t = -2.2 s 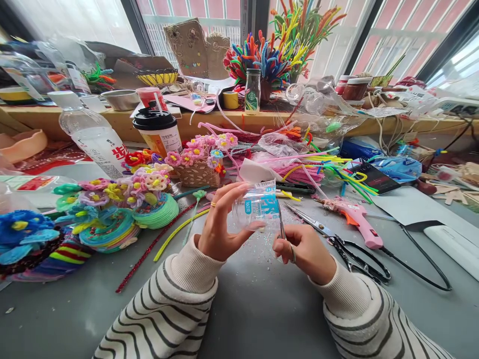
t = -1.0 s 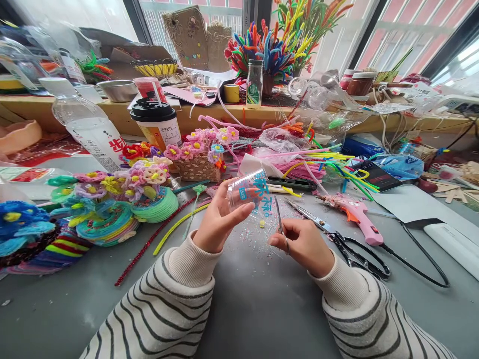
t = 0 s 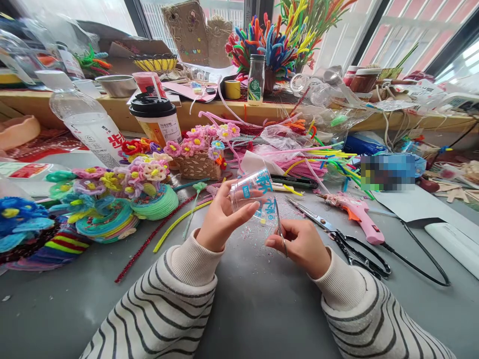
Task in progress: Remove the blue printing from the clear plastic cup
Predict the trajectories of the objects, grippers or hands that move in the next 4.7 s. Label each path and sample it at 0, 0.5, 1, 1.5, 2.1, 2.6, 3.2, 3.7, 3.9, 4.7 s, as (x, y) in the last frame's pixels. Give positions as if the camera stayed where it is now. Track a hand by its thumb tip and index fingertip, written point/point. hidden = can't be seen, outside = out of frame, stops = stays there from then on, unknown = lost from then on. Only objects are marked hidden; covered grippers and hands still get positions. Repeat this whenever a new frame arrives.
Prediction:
clear plastic cup with blue printing: (253, 194) (256, 198) (254, 196) (257, 198) (258, 200) (259, 201) (262, 205) (249, 188) (252, 192) (260, 200)
small silver scissors: (280, 227) (282, 229) (281, 227) (283, 228) (284, 229) (284, 230) (288, 225) (294, 210) (295, 207) (285, 226)
left hand: (258, 204)/(247, 185) (261, 208)/(249, 187) (259, 205)/(248, 186) (262, 209)/(248, 188) (263, 212)/(250, 191) (261, 211)/(250, 192) (262, 212)/(256, 195) (250, 202)/(248, 175) (252, 209)/(246, 177) (261, 220)/(252, 182)
right hand: (261, 239)/(290, 248) (261, 239)/(292, 246) (263, 235)/(292, 246) (266, 232)/(292, 245) (266, 237)/(290, 245) (269, 236)/(292, 247) (272, 234)/(291, 248) (278, 217)/(279, 233) (284, 216)/(280, 231) (267, 239)/(287, 243)

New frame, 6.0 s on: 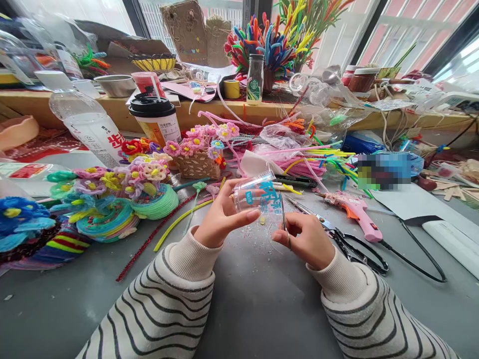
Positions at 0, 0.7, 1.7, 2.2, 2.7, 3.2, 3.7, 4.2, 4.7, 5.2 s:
right hand: (267, 235)/(291, 240) (266, 233)/(295, 239) (270, 231)/(291, 239) (273, 231)/(295, 237) (276, 234)/(289, 240) (270, 234)/(294, 240) (266, 229)/(295, 241) (269, 231)/(294, 240) (275, 228)/(289, 240) (271, 235)/(280, 244)

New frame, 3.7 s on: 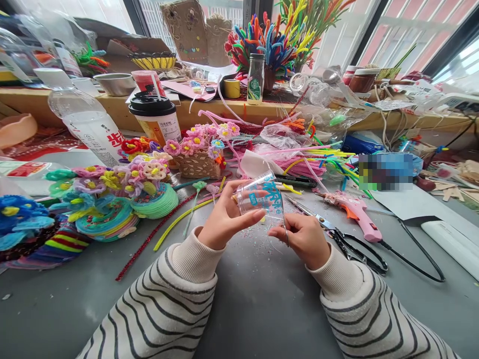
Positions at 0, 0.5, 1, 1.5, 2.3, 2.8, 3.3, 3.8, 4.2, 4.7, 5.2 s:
clear plastic cup with blue printing: (260, 200) (261, 201) (254, 193) (257, 196) (255, 194) (258, 197) (261, 201) (262, 201) (263, 202) (253, 190) (252, 195)
small silver scissors: (285, 225) (286, 225) (287, 219) (284, 224) (285, 223) (285, 224) (286, 226) (287, 227) (288, 225) (295, 209) (296, 207)
left hand: (264, 213)/(251, 186) (265, 214)/(251, 185) (257, 207)/(244, 179) (262, 215)/(250, 181) (260, 210)/(248, 181) (262, 213)/(250, 183) (265, 216)/(254, 186) (267, 220)/(255, 188) (265, 219)/(254, 189) (252, 204)/(246, 177) (224, 181)/(254, 178)
right hand: (267, 229)/(295, 241) (270, 230)/(294, 240) (276, 228)/(289, 240) (272, 235)/(280, 244) (268, 234)/(296, 242) (270, 234)/(296, 241) (270, 234)/(296, 242) (271, 233)/(294, 243) (270, 235)/(292, 243) (280, 221)/(292, 235) (282, 219)/(287, 232)

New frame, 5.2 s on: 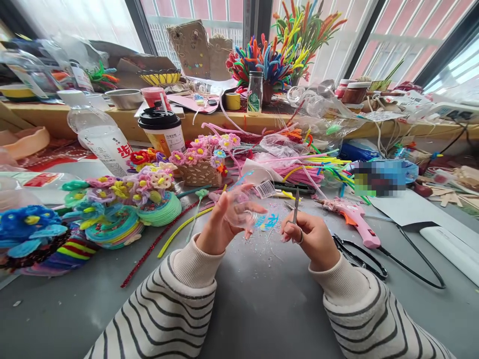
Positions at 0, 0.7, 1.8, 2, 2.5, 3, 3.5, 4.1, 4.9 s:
clear plastic cup with blue printing: (252, 202) (262, 218) (256, 215) (259, 218) (262, 221) (260, 218) (260, 221) (262, 223) (243, 187)
small silver scissors: (295, 213) (310, 209) (282, 232) (283, 233) (285, 237) (284, 233) (285, 236) (286, 239) (284, 221)
left hand: (226, 190)/(254, 187) (241, 188)/(261, 203) (236, 194)/(259, 203) (243, 197)/(260, 206) (255, 204)/(257, 215) (246, 202)/(253, 214) (248, 203)/(256, 216) (250, 205)/(259, 217) (221, 187)/(242, 179)
right hand: (282, 226)/(287, 238) (291, 217)/(291, 225) (278, 245)/(278, 254) (278, 241)/(278, 252) (269, 245)/(286, 250) (269, 239)/(295, 247) (268, 244)/(297, 249) (266, 245)/(294, 250) (269, 233)/(294, 244)

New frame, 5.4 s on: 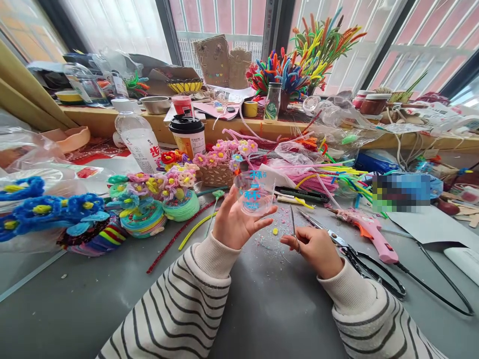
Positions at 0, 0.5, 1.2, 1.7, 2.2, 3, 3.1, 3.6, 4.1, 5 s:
clear plastic cup with blue printing: (256, 192) (255, 196) (260, 195) (258, 184) (268, 180) (287, 192) (288, 193) (292, 198) (289, 201) (283, 192)
small silver scissors: (294, 227) (292, 229) (294, 227) (299, 220) (299, 211) (315, 204) (316, 205) (316, 208) (313, 210) (297, 218)
left hand: (236, 185)/(260, 189) (233, 185)/(261, 190) (237, 185)/(261, 185) (244, 172)/(259, 179) (256, 167)/(270, 181) (287, 198)/(280, 178) (288, 201)/(283, 178) (290, 212)/(288, 178) (291, 210)/(289, 182) (294, 211)/(280, 180)
right hand: (281, 238)/(302, 253) (279, 240)/(299, 255) (280, 238)/(301, 253) (286, 229)/(300, 246) (288, 220)/(292, 234) (304, 206)/(296, 220) (302, 206)/(296, 221) (302, 207)/(304, 223) (301, 209)/(300, 221) (283, 228)/(291, 231)

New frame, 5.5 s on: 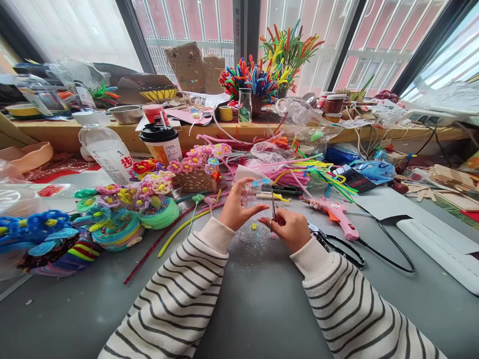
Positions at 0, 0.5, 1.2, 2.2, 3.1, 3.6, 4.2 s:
clear plastic cup with blue printing: (257, 191) (257, 190) (257, 190) (257, 191) (231, 179) (232, 181) (249, 197)
small silver scissors: (274, 212) (275, 212) (274, 214) (273, 214) (258, 222) stops
gray sandpaper sheet with brown printed back: (400, 207) (400, 207) (400, 207) (400, 207) (418, 217) (384, 202) (344, 186)
left hand: (267, 208)/(255, 182) (267, 206)/(253, 180) (265, 208)/(253, 178) (262, 201)/(255, 180) (229, 178)/(225, 171) (232, 180)/(227, 172) (232, 182)/(251, 180)
right hand: (260, 219)/(278, 228) (264, 219)/(281, 228) (265, 224)/(276, 232) (264, 224)/(278, 232) (356, 202)/(355, 198) unknown

